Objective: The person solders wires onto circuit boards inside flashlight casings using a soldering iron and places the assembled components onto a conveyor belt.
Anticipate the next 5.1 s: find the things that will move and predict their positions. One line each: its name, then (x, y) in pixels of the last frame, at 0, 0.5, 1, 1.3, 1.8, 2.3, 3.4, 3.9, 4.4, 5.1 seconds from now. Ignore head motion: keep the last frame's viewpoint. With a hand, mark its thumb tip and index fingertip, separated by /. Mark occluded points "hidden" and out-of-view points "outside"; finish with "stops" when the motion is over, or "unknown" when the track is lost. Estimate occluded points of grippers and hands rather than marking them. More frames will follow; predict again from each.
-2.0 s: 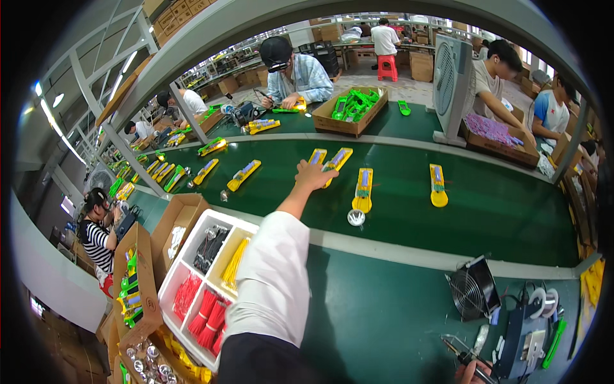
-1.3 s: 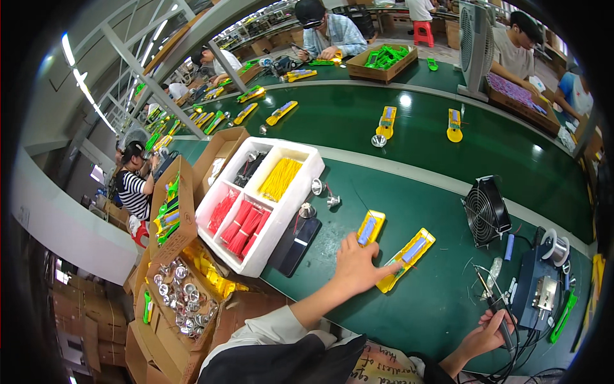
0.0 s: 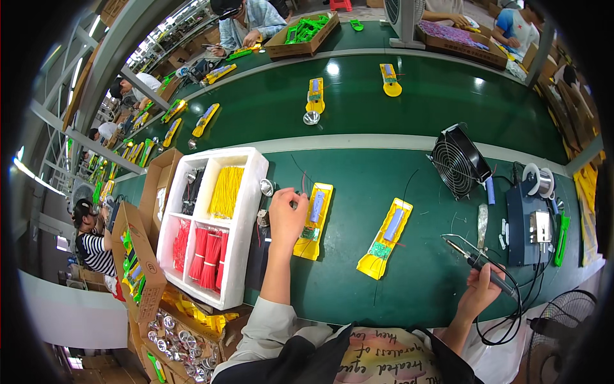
soldering iron: (483, 267) (477, 265) (476, 269) (474, 269) (496, 293) (509, 289) (498, 282) (498, 289) (484, 286) (431, 287)
silver LED reflector with wires: (295, 203) (318, 240) (343, 280) (342, 283) (341, 279) (340, 277) (352, 278) (352, 278) (356, 280) (360, 283)
left hand: (305, 196)/(297, 200) (336, 257)/(336, 251) (353, 270)/(353, 268) (353, 272)/(353, 270) (351, 272)/(349, 271) (352, 269)/(349, 269) (346, 269)/(346, 257) (357, 252)/(355, 242) (356, 274)/(351, 270) (371, 268)/(367, 269)
right hand: (489, 264)/(487, 265) (486, 263)/(485, 265) (480, 264)/(483, 266) (479, 265)/(482, 268) (497, 292)/(502, 294) (513, 287)/(515, 288) (502, 281)/(504, 282) (504, 290)/(505, 287) (493, 288)/(494, 284) (430, 285)/(444, 287)

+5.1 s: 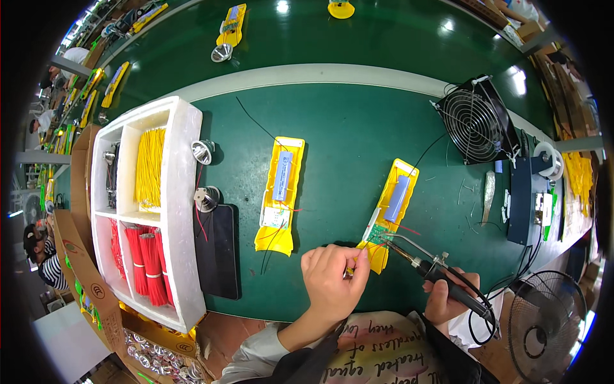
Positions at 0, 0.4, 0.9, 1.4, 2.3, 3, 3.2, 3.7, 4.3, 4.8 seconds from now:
soldering iron: (439, 277) (439, 274) (438, 276) (441, 278) (463, 301) (467, 288) (471, 282) (470, 285) (421, 301) (421, 300)
yellow flashlight casing with battery and circuit board: (390, 214) (390, 214) (390, 214) (390, 214) (368, 237) stops
silver LED reflector with wires: (348, 274) (351, 276) (352, 276) (352, 276) hidden hidden hidden (299, 274) (317, 279) (320, 283)
left hand: (360, 252)/(357, 257) (361, 253)/(357, 259) (361, 253)/(358, 260) (361, 253)/(357, 259) (330, 269)/(329, 268) (336, 265)/(337, 262) (333, 268)/(333, 265) (333, 273)/(332, 269) (343, 273)/(339, 271) (346, 275)/(342, 274)
right hand: (440, 279)/(452, 276) (441, 278)/(454, 276) (442, 280)/(455, 276) (443, 283)/(456, 278) (473, 309)/(476, 300) (473, 289)/(477, 286) (473, 283)/(478, 282) (474, 286)/(479, 286) (422, 308)/(440, 302) (421, 306)/(441, 301)

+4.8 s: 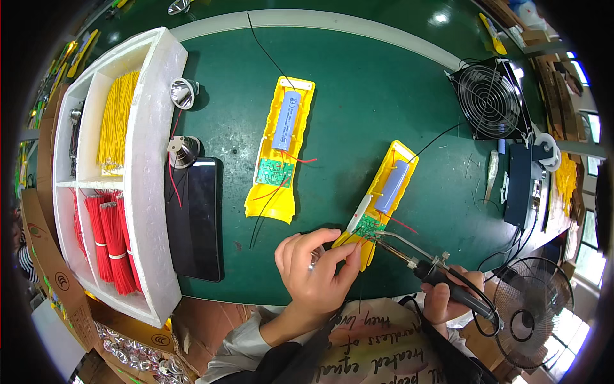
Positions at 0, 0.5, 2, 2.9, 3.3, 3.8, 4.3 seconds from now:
soldering iron: (436, 277) (437, 277) (458, 280) (484, 238) (500, 253) (498, 272) (488, 235)
yellow flashlight casing with battery and circuit board: (381, 204) (381, 204) (383, 202) outside outside outside outside
silver LED reflector with wires: (316, 258) (316, 259) hidden hidden outside outside outside
left hand: (350, 249)/(348, 248) (350, 249)/(348, 248) (345, 243)/(345, 243) outside outside outside outside
right hand: (439, 284)/(455, 278) (440, 286)/(457, 278) (466, 292)/(475, 281) (492, 241)/(488, 240) (504, 268)/(502, 273) (499, 282)/(493, 284) (492, 239)/(492, 243)

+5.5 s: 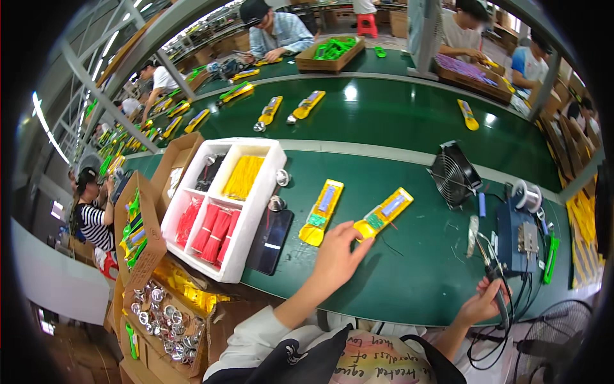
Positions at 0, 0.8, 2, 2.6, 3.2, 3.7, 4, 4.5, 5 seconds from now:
soldering iron: (495, 278) (478, 288) (476, 298) (475, 300) (489, 298) (466, 296) (429, 264) (421, 262) (422, 263)
silver LED reflector with wires: (276, 204) (266, 211) (287, 244) (290, 247) (319, 253) (346, 259) (353, 251) stops
left hand: (366, 239)/(356, 234) (262, 225)/(260, 222) (274, 244)/(277, 242) (277, 243)/(275, 240) (351, 246)/(349, 243) (357, 250)/(355, 249) (364, 244)/(361, 243) (366, 246)/(362, 246) (367, 248)/(363, 248)
right hand: (498, 281)/(498, 282) (482, 288)/(484, 289) (477, 296)/(479, 301) (476, 296)/(479, 302) (496, 299)/(494, 300) (477, 296)/(480, 295) (432, 262)/(441, 265) (421, 259)/(433, 263) (422, 258)/(432, 264)

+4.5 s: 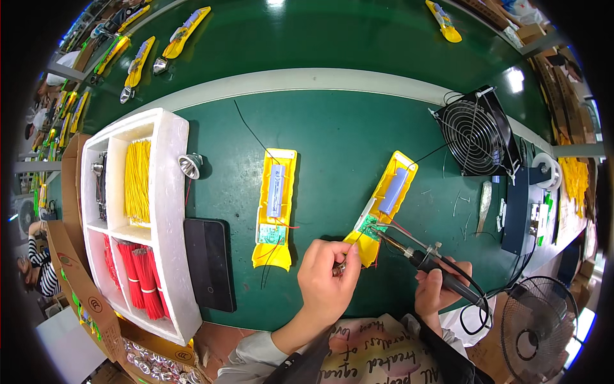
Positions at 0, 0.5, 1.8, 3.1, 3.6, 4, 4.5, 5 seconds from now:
soldering iron: (432, 267) (433, 269) (432, 270) (431, 271) (431, 271) (431, 271) (472, 279) (474, 275)
right hand: (435, 269)/(445, 263) (436, 269)/(444, 266) (433, 273)/(446, 269) (432, 275)/(447, 272) (431, 277)/(447, 272) (430, 276)/(447, 271) (480, 286)/(483, 282) (477, 276)/(481, 276)

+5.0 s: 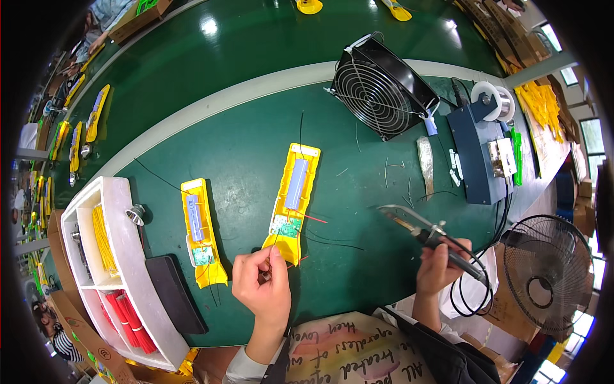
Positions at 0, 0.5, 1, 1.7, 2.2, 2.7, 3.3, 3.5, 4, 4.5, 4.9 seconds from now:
soldering iron: (438, 244) (422, 250) (433, 247) (368, 253) (369, 253) (369, 252) (387, 256) (420, 255) (464, 237) (457, 223) (453, 208)
yellow flashlight casing with battery and circuit board: (293, 203) (292, 203) (294, 203) (298, 203) (298, 203) (298, 203) (296, 204) (299, 203) (287, 223) (281, 229) (281, 229)
silver LED reflector with wires: (265, 276) (264, 277) (267, 276) (279, 270) (279, 270) (279, 270) (276, 271) (277, 270) hidden hidden hidden
left hand: (273, 250)/(272, 253) (274, 252)/(271, 249) (275, 251)/(271, 248) (285, 250)/(280, 248) (286, 250)/(281, 249) (285, 249)/(280, 249) (283, 249)/(278, 249) (283, 246)/(278, 246) (281, 287)/(274, 282) (273, 291)/(272, 284) (263, 294)/(262, 294)
right hand: (442, 243)/(448, 242) (419, 247)/(427, 246) (437, 247)/(442, 243) (369, 259)/(389, 249) (366, 257)/(388, 246) (365, 259)/(389, 249) (388, 263)/(407, 251) (429, 261)/(437, 251) (466, 234)/(469, 237) (458, 219)/(464, 219) (452, 203)/(458, 203)

